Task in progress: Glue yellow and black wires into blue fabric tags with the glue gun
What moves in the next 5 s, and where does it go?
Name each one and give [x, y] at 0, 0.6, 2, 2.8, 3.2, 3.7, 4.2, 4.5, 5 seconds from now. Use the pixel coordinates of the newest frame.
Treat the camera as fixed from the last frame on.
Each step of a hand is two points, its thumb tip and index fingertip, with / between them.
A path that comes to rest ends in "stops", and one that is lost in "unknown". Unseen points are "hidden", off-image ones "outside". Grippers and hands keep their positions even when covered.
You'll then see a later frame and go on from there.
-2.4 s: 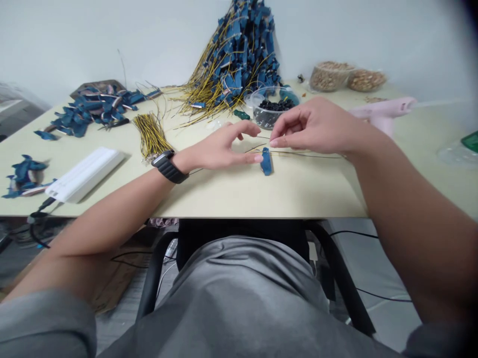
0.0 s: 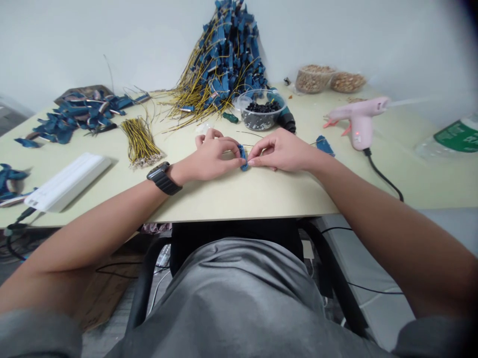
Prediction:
right hand: [242, 169]/[250, 166] [245, 168]/[249, 167] [246, 165]/[247, 170] [250, 163]/[248, 170] stops

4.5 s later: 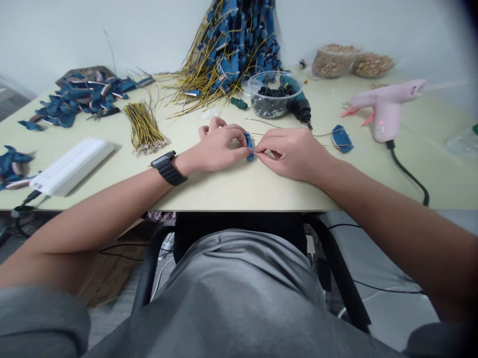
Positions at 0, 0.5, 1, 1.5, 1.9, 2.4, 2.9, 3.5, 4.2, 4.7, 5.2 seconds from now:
blue fabric tag with yellow and black wires: [250, 147] [250, 147] [249, 147] [249, 146] [249, 147] [248, 147] [249, 147] [250, 147] [250, 149] [259, 144] [238, 131]
left hand: [251, 154]/[244, 155] [250, 155]/[243, 154] [250, 154]/[243, 154] [249, 155]/[243, 153] [250, 155]/[244, 154] [249, 156]/[244, 152] [250, 157]/[246, 153] [249, 155]/[245, 154] [253, 169]/[246, 144] [254, 137]/[246, 118] [240, 123]/[246, 137]
right hand: [259, 151]/[254, 160] [258, 151]/[254, 161] [258, 151]/[256, 161] [257, 152]/[254, 162] [256, 152]/[253, 163] [256, 154]/[251, 163] [257, 154]/[250, 162] [259, 152]/[257, 155] [257, 139]/[263, 145] [257, 144]/[263, 150] [240, 129]/[242, 134]

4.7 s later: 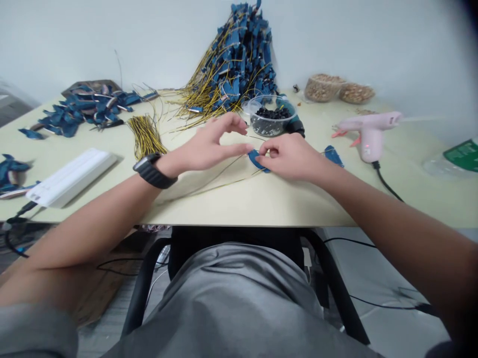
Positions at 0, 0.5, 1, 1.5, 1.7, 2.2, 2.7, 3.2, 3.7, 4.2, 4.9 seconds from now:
blue fabric tag with yellow and black wires: [258, 160] [239, 149] [237, 150] [238, 146] [238, 145] [234, 146] [227, 129] stops
pink hot glue gun: [371, 128] [371, 128] [371, 128] [371, 128] [371, 128] [370, 123] [298, 88] [285, 123] stops
left hand: [254, 155]/[246, 137] [243, 144]/[246, 154] [231, 136]/[245, 152] [237, 127]/[246, 141] [236, 127]/[246, 142] [233, 122]/[243, 144] [217, 105]/[235, 133] [221, 111]/[233, 136] [223, 111]/[233, 138] [224, 113]/[232, 136] [222, 109]/[234, 137]
right hand: [256, 160]/[261, 165] [241, 147]/[242, 150] [239, 147]/[235, 150] [328, 148]/[337, 164] [386, 178]/[406, 181] [349, 142]/[357, 142] [275, 123]/[276, 120] [267, 144]/[270, 143] [268, 145]/[271, 146] [269, 146]/[270, 144] [270, 145]/[271, 142]

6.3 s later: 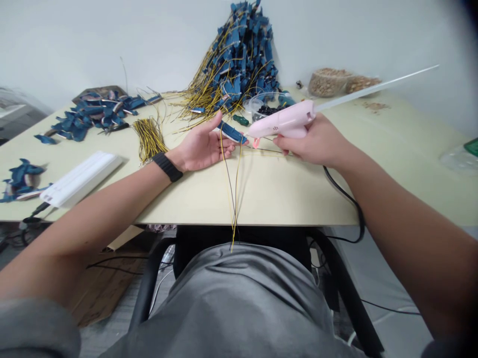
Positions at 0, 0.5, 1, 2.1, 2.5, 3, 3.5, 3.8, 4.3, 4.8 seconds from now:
blue fabric tag with yellow and black wires: [233, 133] [233, 134] [234, 134] [237, 139] [238, 141] [237, 139] [237, 140] [237, 138] [233, 126] [230, 114]
blue fabric tag with yellow and black wires: [340, 156] [340, 156] [340, 156] [340, 156] [340, 156] [340, 156] [340, 156] [340, 156] [342, 153] [333, 143]
pink hot glue gun: [288, 120] [286, 120] [286, 120] [283, 121] [286, 116] [415, 80] [393, 126] [397, 121] stops
left hand: [222, 110]/[238, 137] [227, 112]/[237, 138] [225, 115]/[238, 139] [234, 115]/[233, 138] [231, 118]/[238, 139] [223, 117]/[243, 136] [226, 117]/[243, 135] [229, 115]/[245, 132] unknown
right hand: [276, 144]/[279, 144] [273, 145]/[280, 146] [273, 144]/[279, 145] [265, 148]/[278, 148] [259, 149]/[277, 142] [377, 99]/[370, 100] [365, 147]/[374, 150] [398, 170]/[447, 152] [343, 151]/[349, 150] [334, 140]/[337, 144]

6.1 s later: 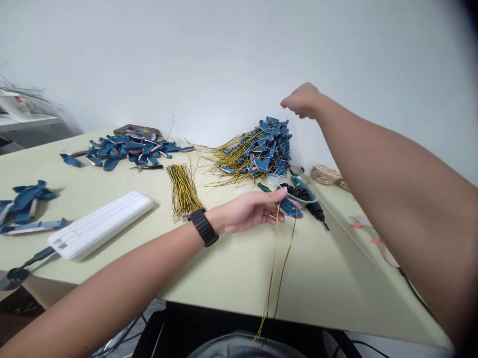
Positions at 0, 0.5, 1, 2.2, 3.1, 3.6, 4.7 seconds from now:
blue fabric tag with yellow and black wires: [290, 208] [274, 201] [282, 206] [360, 239] [363, 252] stops
left hand: [298, 193]/[298, 209] [265, 171]/[274, 195] [270, 174]/[270, 201] [357, 251]/[346, 225] [364, 266]/[350, 232] [361, 267]/[351, 233] [359, 263]/[351, 234]
right hand: [283, 110]/[285, 111] [270, 194]/[275, 199] [269, 196]/[278, 203] [352, 236]/[361, 243] unknown

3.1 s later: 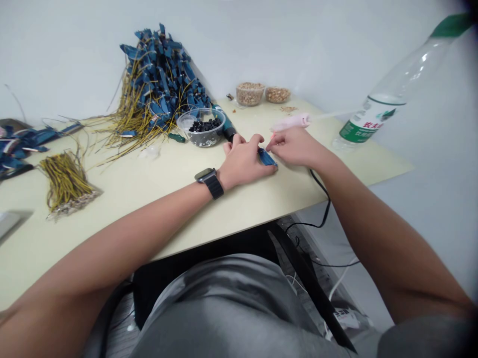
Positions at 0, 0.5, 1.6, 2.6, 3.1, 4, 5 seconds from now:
left hand: [274, 170]/[266, 144] [274, 171]/[267, 145] [274, 169]/[267, 146] [225, 153]/[228, 139] unknown

